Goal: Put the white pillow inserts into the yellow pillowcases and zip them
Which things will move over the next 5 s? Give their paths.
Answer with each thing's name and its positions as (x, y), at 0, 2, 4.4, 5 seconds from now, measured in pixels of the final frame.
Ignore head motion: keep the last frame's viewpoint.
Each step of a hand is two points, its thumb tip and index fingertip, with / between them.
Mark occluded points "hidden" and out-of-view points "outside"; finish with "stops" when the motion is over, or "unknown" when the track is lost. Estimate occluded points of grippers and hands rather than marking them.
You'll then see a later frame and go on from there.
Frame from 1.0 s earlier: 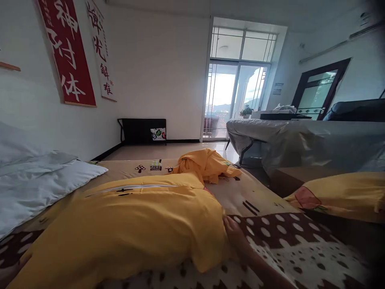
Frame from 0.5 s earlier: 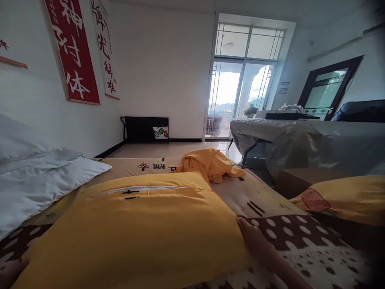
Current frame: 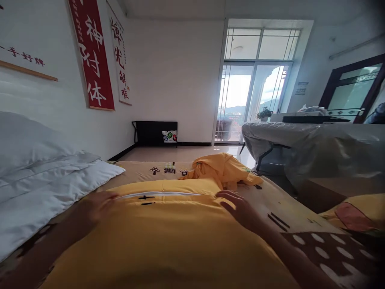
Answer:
pillow in yellow zippered pillowcase: (165, 237) (181, 178) (177, 186) (178, 186)
right hand: (223, 202)/(218, 199) (243, 184)/(238, 181) (255, 214)/(261, 225) (258, 216)/(261, 228)

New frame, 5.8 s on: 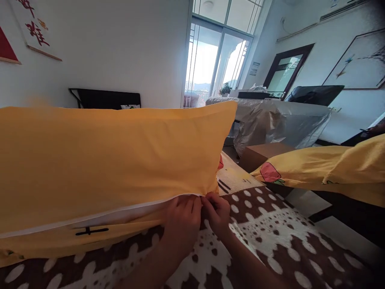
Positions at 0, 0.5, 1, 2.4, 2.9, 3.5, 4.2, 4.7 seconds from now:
left hand: (197, 204)/(199, 208) (194, 202)/(195, 208) (196, 202)/(197, 208) (194, 201)/(196, 206) (193, 204)/(196, 202) (193, 200)/(196, 205) (180, 207)/(185, 212) (187, 213)/(193, 215)
right hand: (203, 197)/(205, 209) (204, 199)/(204, 210) (203, 199)/(205, 212) (200, 192)/(203, 205) (206, 193)/(207, 206) (202, 195)/(203, 204) (204, 196)/(204, 205) (200, 204)/(193, 200)

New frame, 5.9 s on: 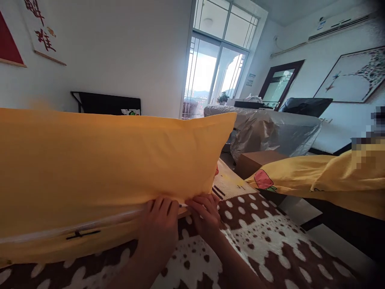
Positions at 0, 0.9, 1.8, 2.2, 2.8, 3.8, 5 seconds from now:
pillow in yellow zippered pillowcase: (108, 181) (103, 186) (110, 180) (117, 176) (117, 175) (125, 176) (133, 174)
left hand: (172, 208)/(175, 215) (141, 219)/(150, 214) (100, 233)/(109, 227) (79, 228)/(92, 219) (65, 228)/(77, 220) (46, 228)/(56, 222) (9, 227)/(13, 226)
right hand: (191, 204)/(187, 203) (155, 205)/(154, 210) (122, 220)/(119, 219) (123, 212)/(123, 218) (90, 210)/(89, 215) (68, 217)/(70, 221) (73, 214)/(75, 221)

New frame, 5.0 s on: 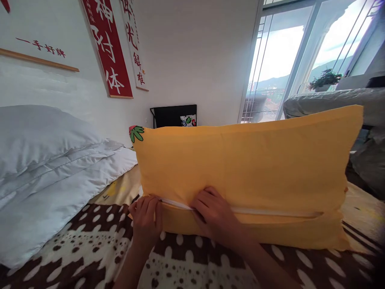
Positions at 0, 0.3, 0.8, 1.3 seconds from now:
left hand: (158, 203)/(159, 202) (159, 204)/(160, 203) (157, 201)/(158, 202) (149, 198)/(149, 200)

